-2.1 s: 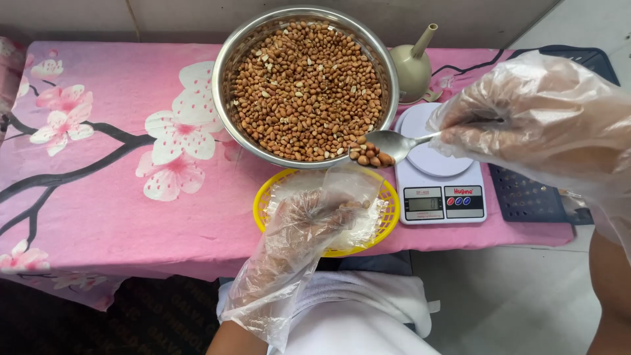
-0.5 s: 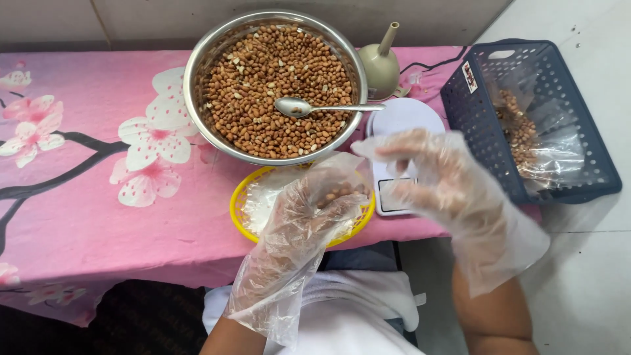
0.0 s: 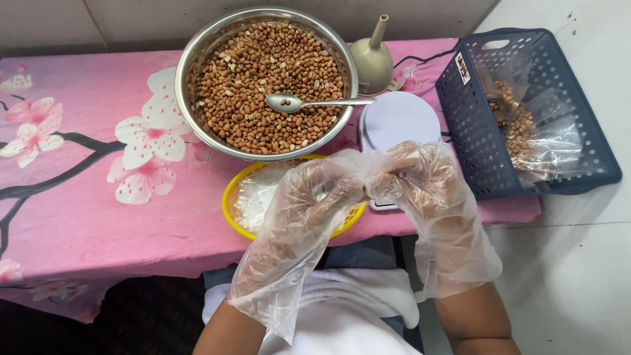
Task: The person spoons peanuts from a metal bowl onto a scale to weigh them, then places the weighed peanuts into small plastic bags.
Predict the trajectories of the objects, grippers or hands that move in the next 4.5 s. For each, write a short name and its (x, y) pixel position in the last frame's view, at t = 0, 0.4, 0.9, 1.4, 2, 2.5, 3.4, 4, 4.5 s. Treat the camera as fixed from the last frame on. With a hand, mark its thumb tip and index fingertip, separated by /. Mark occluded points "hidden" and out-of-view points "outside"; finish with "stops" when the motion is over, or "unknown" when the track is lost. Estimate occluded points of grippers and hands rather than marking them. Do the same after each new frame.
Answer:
small clear plastic bag of peanuts: (355, 182) (359, 182) (371, 186) (408, 148) (401, 139) (401, 139) (401, 139) stops
left hand: (324, 189)/(346, 185) (318, 200)/(328, 192) (324, 188)/(322, 172) (305, 203)/(292, 183) (312, 197)/(298, 174) (315, 193)/(304, 174) (309, 179)/(310, 161) (305, 181)/(309, 165) (308, 182)/(308, 166)
right hand: (372, 184)/(375, 174) (368, 187)/(370, 180) (388, 175)/(379, 174) (426, 146)/(420, 150) (426, 140)/(434, 120) (435, 138)/(453, 110) (419, 115)/(419, 112) (421, 124)/(418, 122) (409, 136)/(419, 133)

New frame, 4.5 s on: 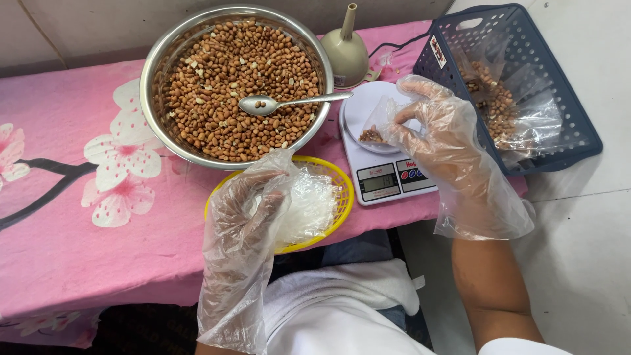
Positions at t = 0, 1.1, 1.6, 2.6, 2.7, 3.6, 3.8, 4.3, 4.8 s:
metal spoon: (290, 103) (290, 103) (290, 103) (301, 92) (301, 89) (362, 137) (372, 142) (392, 141) (398, 143)
small clear plastic bag of peanuts: (380, 126) (327, 187) (315, 195) (307, 201) (308, 201) (319, 197) (320, 200) (324, 203) (329, 203)
left hand: (284, 189)/(284, 171) (294, 196)/(312, 171) (306, 182)/(330, 165) (302, 222)/(314, 196) (296, 210)/(310, 191) (313, 219)/(322, 188) (318, 226)/(327, 193) (335, 226)/(336, 196) (325, 215)/(338, 193)
right hand: (387, 127)/(397, 124) (345, 200)/(335, 130) (337, 190)/(331, 194) (320, 72)/(318, 76) (304, 85)/(314, 97) (376, 124)/(386, 129) (381, 132)/(393, 135) (399, 135)/(408, 138) (405, 137)/(418, 140)

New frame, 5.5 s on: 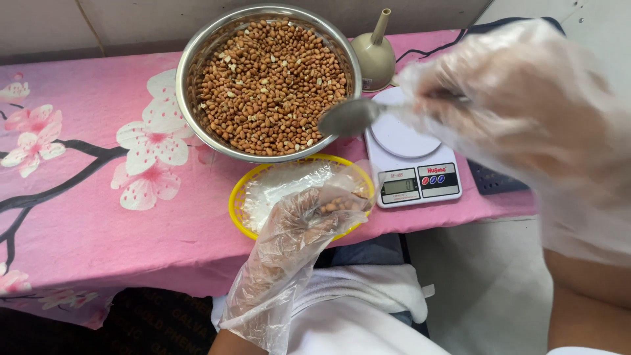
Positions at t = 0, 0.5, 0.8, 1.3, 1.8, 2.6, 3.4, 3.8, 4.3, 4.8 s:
metal spoon: (388, 108) (312, 94) stops
small clear plastic bag of peanuts: (344, 194) (331, 191) (347, 196) (418, 143) (402, 136) (404, 134) (411, 136) (525, 98) (538, 88) (519, 113)
left hand: (297, 200)/(338, 197) (327, 215)/(331, 191) (362, 211)/(357, 198) (315, 218)/(327, 202) (311, 216)/(316, 195) (327, 214)/(320, 195) (325, 210)/(319, 193) (328, 208)/(321, 190) (323, 205)/(317, 188) (324, 205)/(317, 187)
right hand: (401, 105)/(407, 91) (335, 63)/(327, 63) (378, 217)/(352, 182) (435, 130)/(432, 137) (421, 127)/(431, 101) (433, 125)/(452, 100) (424, 116)/(427, 123) (565, 64)/(578, 69) (587, 62)/(593, 67) (519, 99)/(529, 101)

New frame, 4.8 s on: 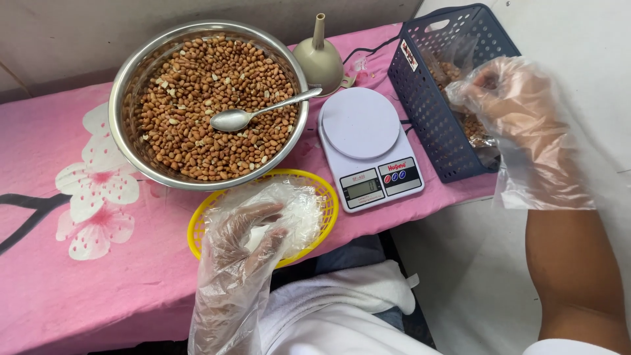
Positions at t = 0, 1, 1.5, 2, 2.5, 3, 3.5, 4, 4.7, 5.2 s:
empty small clear plastic bag: hidden hidden hidden hidden (274, 212) (283, 211) (275, 208) (273, 199) (277, 199) (267, 193)
left hand: (283, 229)/(274, 211) (249, 235)/(239, 215) (239, 218)/(230, 201) (233, 223)/(219, 202) (252, 233)/(231, 212) (264, 215)/(259, 208) (273, 204)/(268, 187) (264, 209)/(265, 195) (266, 203)/(266, 187) (263, 192)/(248, 164)
right hand: (464, 87)/(474, 88) (307, 227)/(291, 213) (280, 222)/(277, 221) (299, 203)/(297, 200) (306, 191)/(304, 191) (317, 178)/(313, 183) (293, 194)/(294, 171) (279, 184)/(273, 183) (289, 165)/(288, 175) (277, 186)/(275, 178)

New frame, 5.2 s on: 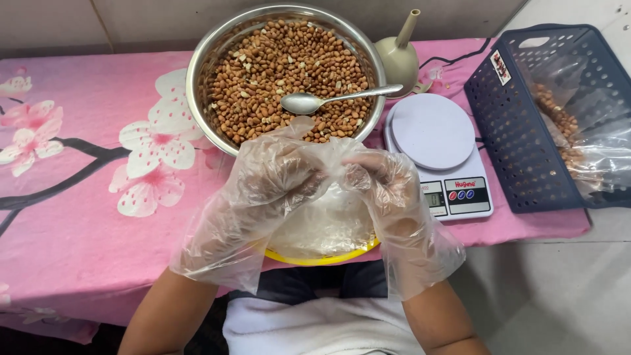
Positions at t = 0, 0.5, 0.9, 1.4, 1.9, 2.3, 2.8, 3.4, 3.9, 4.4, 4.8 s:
metal spoon: (337, 98) (337, 98) (337, 98) (337, 98) (337, 98) (337, 98) (333, 99) (402, 58) (417, 103) (415, 101) (409, 102)
empty small clear plastic bag: (333, 177) (340, 178) (341, 181) (338, 174) (341, 177) (347, 186) (347, 181) stops
left hand: (328, 177)/(318, 144) (335, 189)/(346, 164) (329, 186)/(344, 171) (318, 171)/(323, 157) (324, 191)/(316, 180) (326, 191)/(325, 173) (331, 184)/(308, 190) (331, 183)/(318, 184) (331, 186)/(323, 180) stops
right hand: (348, 171)/(344, 163) (351, 168)/(347, 166) (359, 180)/(383, 166) (353, 173)/(351, 169) (365, 172)/(356, 163) (398, 147)/(393, 124) (335, 89)/(335, 80) (390, 55)/(401, 80) (400, 76)/(410, 56) (396, 89)/(404, 63) (390, 106)/(397, 77)

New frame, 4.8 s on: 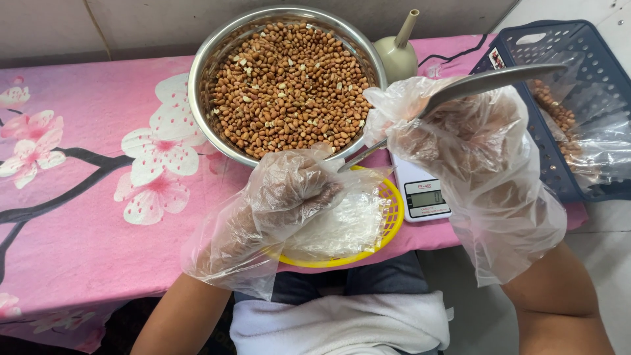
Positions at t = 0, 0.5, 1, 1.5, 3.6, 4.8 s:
metal spoon: (421, 114) (422, 117) (419, 119) (409, 129) (446, 151) (394, 176)
empty small clear plastic bag: (352, 186) (352, 186) (351, 186) (341, 188) (395, 234) (373, 219)
left hand: (338, 191)/(330, 185) (337, 188)/(326, 188) (337, 188)/(330, 187) (335, 185)/(337, 173) (393, 218)/(408, 221) (379, 193)/(387, 179)
right hand: (402, 118)/(408, 89) (406, 141)/(414, 112) (388, 145)/(396, 117) (401, 110)/(413, 111) (493, 142)/(481, 131) (407, 181)/(420, 179)

